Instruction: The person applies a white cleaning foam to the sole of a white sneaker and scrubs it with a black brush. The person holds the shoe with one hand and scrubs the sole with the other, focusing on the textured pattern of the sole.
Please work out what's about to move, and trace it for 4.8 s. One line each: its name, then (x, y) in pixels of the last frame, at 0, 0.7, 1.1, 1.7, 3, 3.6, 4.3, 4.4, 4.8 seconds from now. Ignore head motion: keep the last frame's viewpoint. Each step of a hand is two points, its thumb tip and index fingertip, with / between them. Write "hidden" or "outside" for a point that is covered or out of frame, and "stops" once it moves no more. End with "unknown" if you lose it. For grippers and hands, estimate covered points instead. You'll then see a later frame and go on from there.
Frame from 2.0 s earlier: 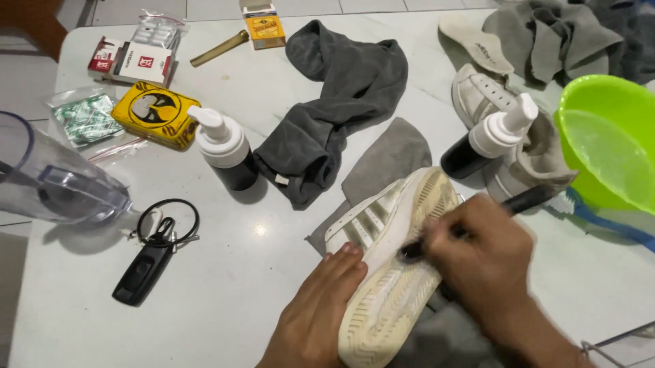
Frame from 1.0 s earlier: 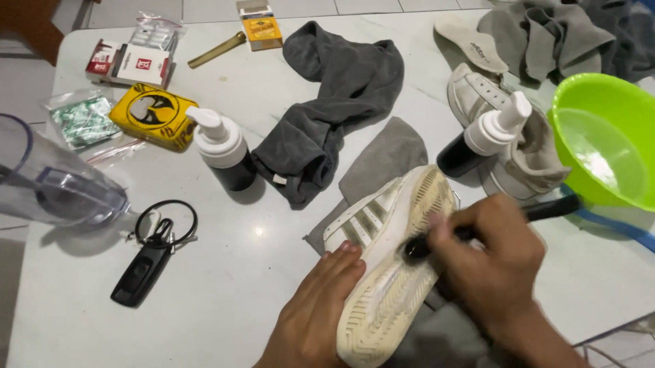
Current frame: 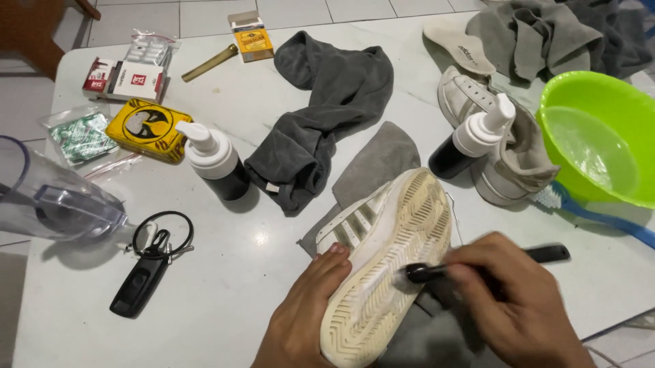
black brush: (483, 263) (489, 275) (476, 262) (481, 246) (466, 294) (462, 287) (489, 207) (497, 213) (482, 221)
left hand: (384, 352)/(346, 263) (358, 355)/(346, 261) (348, 325)/(351, 265) (347, 325)/(349, 266) (366, 340)/(347, 266) (345, 330)/(348, 266) (363, 342)/(349, 263) (355, 334)/(347, 264) (352, 336)/(350, 267)
right hand: (452, 272)/(446, 263) (441, 289)/(440, 266) (429, 277)/(435, 256) (410, 270)/(432, 259) (398, 304)/(414, 287) (399, 294)/(414, 265) (421, 239)/(438, 219) (423, 241)/(440, 214) (413, 260)/(419, 231)

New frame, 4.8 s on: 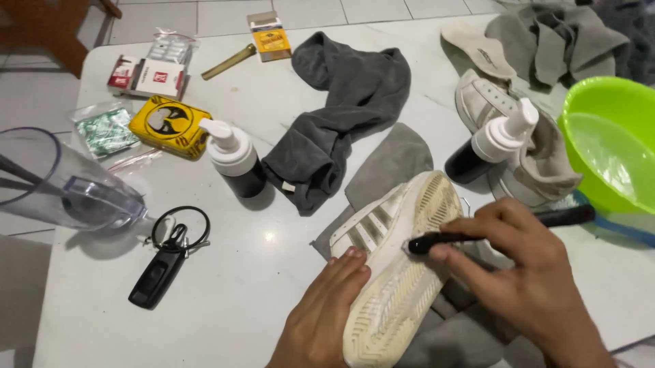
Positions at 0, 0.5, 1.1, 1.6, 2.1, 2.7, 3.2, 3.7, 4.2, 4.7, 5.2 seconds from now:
white sneaker with gray stripes: (396, 266) (390, 267) (395, 264) (392, 259) (395, 261) (390, 296) (397, 304) (394, 304) (395, 306) stops
black brush: (499, 230) (459, 261) (465, 251) (477, 230) (492, 226) (479, 265) (508, 242) (515, 259) (505, 259) (518, 274) (527, 278)
left hand: (367, 343)/(364, 272) (362, 328)/(363, 271) (362, 320)/(364, 269) (356, 331)/(356, 268) (384, 338)/(354, 264) (407, 366)/(329, 325) outside/(350, 313) outside/(350, 315) stops
right hand: (427, 267)/(434, 238) (397, 301)/(405, 264) (396, 299)/(409, 256) (413, 268)/(425, 236) (431, 256)/(447, 229) (426, 339)/(427, 289) (425, 302)/(433, 299) (438, 315)/(435, 321) (424, 320)/(449, 282) (427, 319)/(449, 302) (439, 334)/(454, 293)

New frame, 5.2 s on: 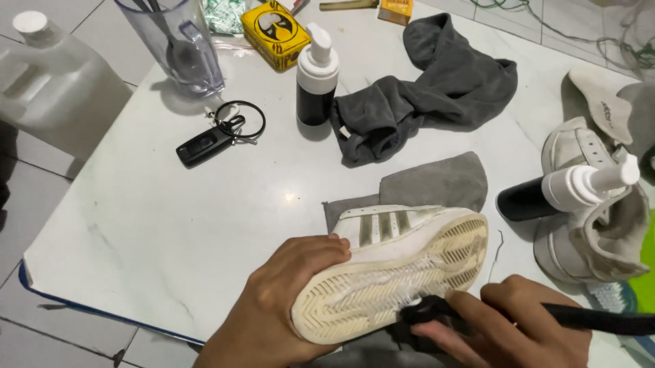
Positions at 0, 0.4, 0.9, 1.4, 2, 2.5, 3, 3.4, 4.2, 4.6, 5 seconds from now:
black brush: (532, 315) (524, 302) (533, 300) (530, 295) (541, 297) (539, 295) (545, 296) (548, 290) (552, 294) (554, 290) (538, 303)
right hand: (413, 320)/(450, 291) (408, 311)/(444, 284) (416, 313)/(446, 286) (426, 320)/(446, 291) (434, 317)/(453, 290) (441, 319)/(459, 290) (438, 311)/(461, 289) (451, 323)/(466, 293) (453, 315)/(470, 288) (460, 322)/(473, 296) (436, 331)/(459, 303)

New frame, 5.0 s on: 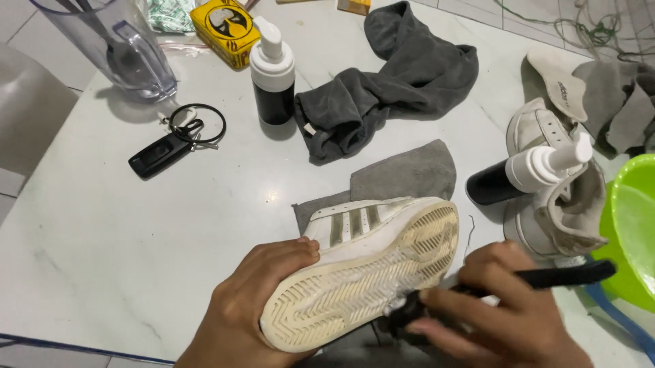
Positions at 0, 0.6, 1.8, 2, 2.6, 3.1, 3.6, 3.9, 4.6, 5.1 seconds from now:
black brush: (504, 285) (523, 268) (511, 276) (514, 275) (514, 275) (530, 240) (498, 239) (477, 257) (478, 259) (494, 277)
right hand: (409, 323)/(429, 293) (415, 311)/(435, 279) (418, 310)/(436, 290) (417, 308)/(436, 285) (428, 307)/(446, 276) (432, 290)/(450, 260) (405, 270)/(429, 243) (388, 277)/(410, 257) (389, 283)/(411, 259) (394, 284)/(415, 265)

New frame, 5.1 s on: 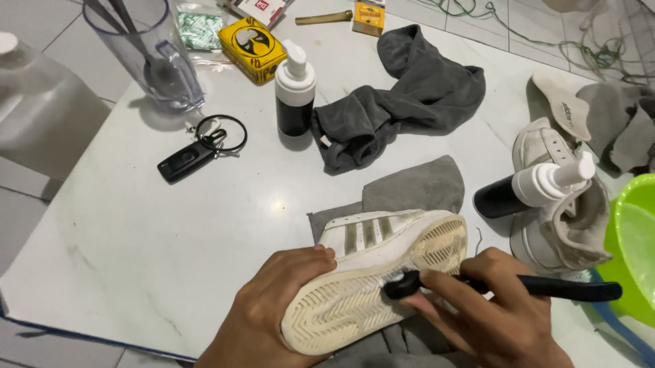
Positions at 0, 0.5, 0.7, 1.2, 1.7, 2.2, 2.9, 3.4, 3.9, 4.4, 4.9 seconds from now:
black brush: (503, 285) (501, 273) (501, 273) (507, 259) (513, 270) (515, 264) (514, 254) (507, 277) (490, 266) (486, 289) (473, 286)
right hand: (406, 290)/(427, 271) (413, 289)/(430, 269) (412, 287)/(432, 270) (416, 276)/(435, 261) (421, 280)/(438, 262) (430, 283)/(447, 261) (433, 279)/(449, 256) (418, 303)/(437, 274) (407, 288)/(428, 265) (410, 294)/(409, 296) (392, 295)/(410, 286)

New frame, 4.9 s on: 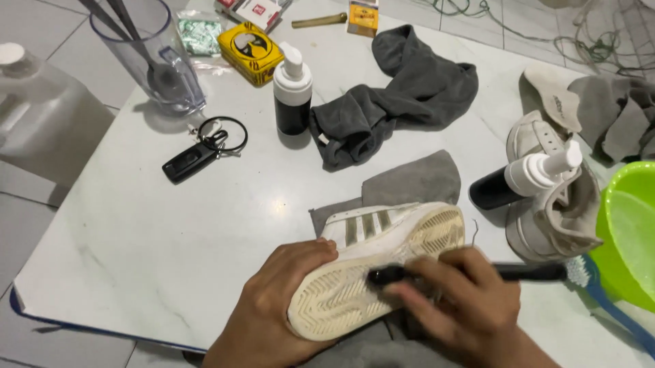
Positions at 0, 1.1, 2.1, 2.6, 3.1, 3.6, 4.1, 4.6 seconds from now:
black brush: (467, 273) (448, 292) (452, 279) (471, 276) (468, 283) (466, 281) (465, 285) (478, 282)
right hand: (390, 285)/(407, 275) (381, 293)/(387, 291) (375, 291)/(402, 283) (395, 286)/(414, 281) (395, 289)/(417, 281) (397, 287)/(418, 273) (396, 289)/(413, 279) (405, 299)/(429, 274)

